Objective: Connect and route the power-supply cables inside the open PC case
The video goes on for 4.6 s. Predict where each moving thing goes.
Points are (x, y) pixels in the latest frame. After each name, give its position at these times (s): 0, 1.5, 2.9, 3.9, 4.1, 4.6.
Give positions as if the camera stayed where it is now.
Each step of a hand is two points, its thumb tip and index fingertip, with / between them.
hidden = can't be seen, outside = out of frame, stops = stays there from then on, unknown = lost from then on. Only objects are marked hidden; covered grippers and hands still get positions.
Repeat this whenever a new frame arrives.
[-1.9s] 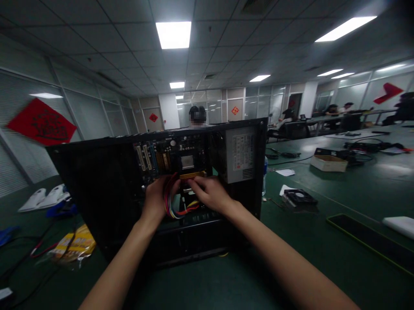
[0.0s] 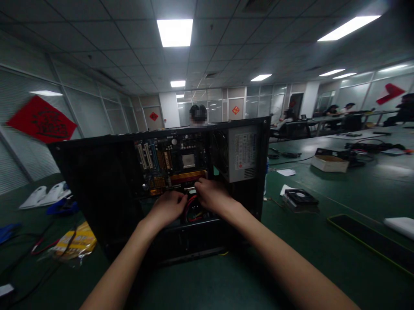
right hand: (201, 195)/(198, 192) (192, 195)/(190, 191) (193, 192)/(191, 191) (197, 195)/(191, 192) (196, 198)/(194, 198) (194, 200)/(193, 201)

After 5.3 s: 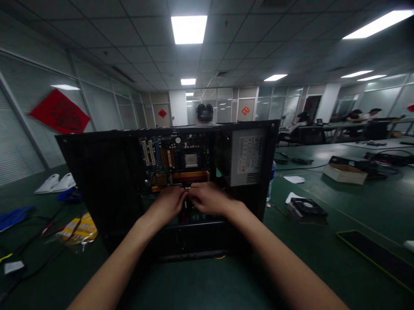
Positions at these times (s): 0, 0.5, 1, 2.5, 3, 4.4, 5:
multicolored power-supply cable bundle: (186, 200) (190, 203) (185, 190) (179, 197) (181, 199) stops
left hand: (186, 194)/(185, 201) (191, 194)/(188, 202) (186, 190)/(187, 177) (185, 189)/(191, 185) (185, 192)/(193, 188) (189, 193)/(190, 189) (184, 187)/(188, 191)
right hand: (192, 199)/(191, 201) (197, 216)/(202, 212) (196, 174)/(196, 186) (189, 187)/(184, 184) (193, 188)/(187, 187) (191, 190)/(185, 189) (193, 188)/(191, 189)

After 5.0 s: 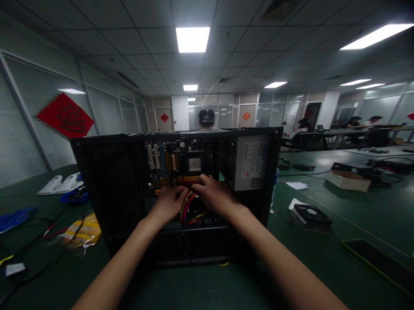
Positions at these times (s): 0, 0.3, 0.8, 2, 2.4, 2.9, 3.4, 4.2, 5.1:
left hand: (188, 190)/(192, 195) (192, 191)/(194, 198) (190, 200)/(186, 209) (190, 197)/(188, 204) (190, 197)/(188, 205) (188, 198)/(189, 204) (189, 199)/(188, 204) (193, 202)/(189, 200) (190, 204)/(190, 207)
right hand: (197, 192)/(195, 192) (199, 190)/(196, 191) (202, 200)/(201, 199) (200, 197)/(197, 197) (195, 196)/(194, 194) (197, 196)/(193, 194) (197, 196)/(194, 194) (195, 196)/(192, 193) (195, 196)/(195, 196)

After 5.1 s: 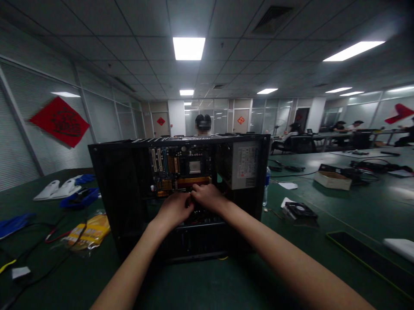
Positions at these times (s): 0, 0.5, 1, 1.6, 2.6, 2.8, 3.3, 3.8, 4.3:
multicolored power-supply cable bundle: (193, 204) (194, 204) (194, 204) (195, 203) (184, 198) (183, 200) (187, 205) stops
left hand: (192, 204)/(192, 206) (195, 204)/(194, 203) (194, 206)/(195, 204) (196, 202)/(195, 206) (188, 186)/(184, 180) (192, 189)/(190, 186) (196, 200)/(197, 193) (192, 197)/(196, 195) (188, 194)/(191, 189)
right hand: (196, 196)/(196, 196) (199, 199)/(198, 203) (199, 201)/(197, 204) (201, 202)/(199, 205) (199, 185)/(202, 195) (197, 192)/(196, 192) (197, 198)/(194, 194) (196, 195)/(194, 193) (200, 192)/(200, 194)

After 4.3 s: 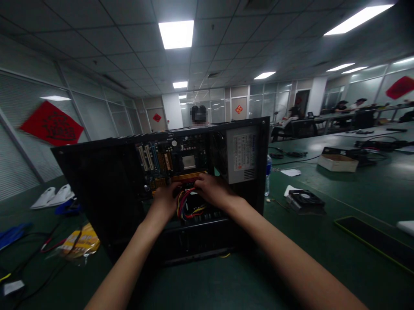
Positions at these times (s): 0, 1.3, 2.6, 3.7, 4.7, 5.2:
multicolored power-supply cable bundle: (181, 202) (189, 206) stops
left hand: (183, 192)/(186, 186) (188, 199)/(187, 204) (187, 197)/(185, 206) (185, 196)/(185, 203) (186, 197)/(186, 204) (192, 201)/(185, 208)

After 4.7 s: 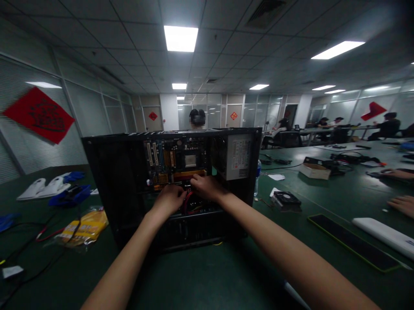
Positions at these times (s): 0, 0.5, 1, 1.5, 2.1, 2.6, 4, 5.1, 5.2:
multicolored power-supply cable bundle: (188, 199) (188, 197) (188, 194) (189, 195) (189, 193) (191, 195) (185, 184) (190, 190) (189, 187)
left hand: (186, 191)/(186, 197) (192, 195)/(185, 201) (193, 194)/(184, 203) (193, 194)/(186, 202) (191, 195)/(185, 202) (191, 195)/(185, 203) (194, 187)/(190, 175) (201, 201)/(197, 182) (201, 200)/(196, 178)
right hand: (193, 188)/(192, 185) (194, 187)/(192, 186) (196, 191)/(195, 194) (195, 192)/(194, 195) (195, 192)/(194, 195) (196, 197)/(193, 198) (193, 181)/(192, 183) (194, 187)/(194, 184) (195, 184)/(194, 181)

